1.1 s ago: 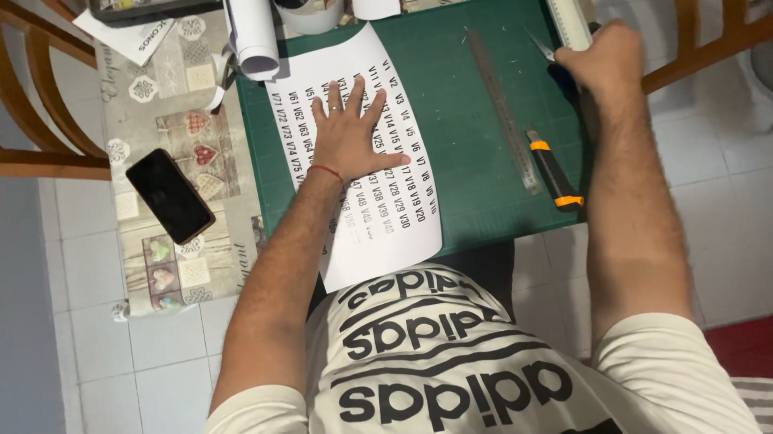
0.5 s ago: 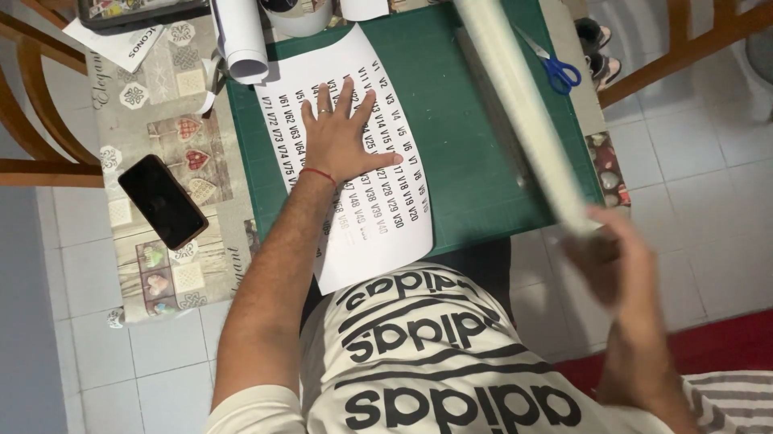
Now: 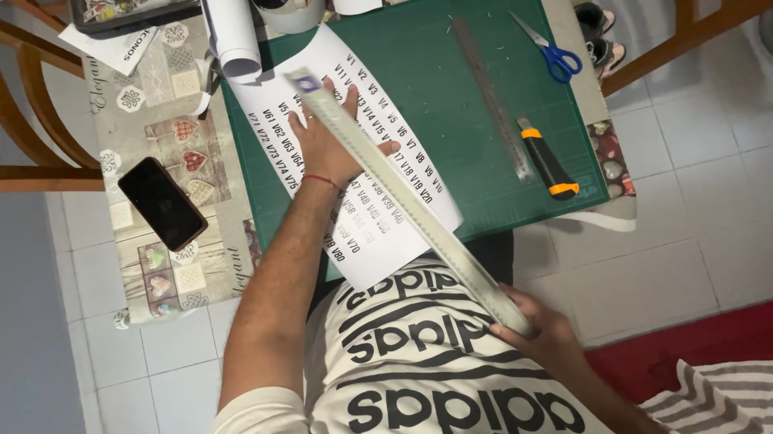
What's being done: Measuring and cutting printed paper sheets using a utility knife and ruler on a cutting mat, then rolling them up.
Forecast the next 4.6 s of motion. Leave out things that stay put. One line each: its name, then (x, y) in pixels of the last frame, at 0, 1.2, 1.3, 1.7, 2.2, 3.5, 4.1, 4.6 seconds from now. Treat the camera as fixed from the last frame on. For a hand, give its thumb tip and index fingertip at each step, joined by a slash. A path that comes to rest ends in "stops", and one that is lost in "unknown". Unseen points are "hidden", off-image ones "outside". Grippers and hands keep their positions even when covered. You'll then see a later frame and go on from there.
printed white paper sheet: (344, 163) (323, 174) (322, 177) (322, 173) (323, 172) (321, 172) (323, 170) (328, 171)
long aluminum ruler with purple label: (408, 201) (395, 198) (392, 198) (390, 198) (391, 195) (383, 197) (387, 190) (387, 186)
black and orange utility knife: (546, 160) (546, 160) (546, 160) (546, 160) (546, 160) (546, 160) (369, 81) (341, 80)
left hand: (402, 150)/(352, 85) (327, 116)/(291, 88) (320, 116)/(288, 87) stops
right hand: (495, 334)/(503, 288) (463, 279)/(456, 242) (457, 272)/(449, 234) (456, 268)/(445, 238) (455, 266)/(445, 235) (520, 183)/(542, 174) (378, 93)/(372, 63) (351, 88)/(340, 72)

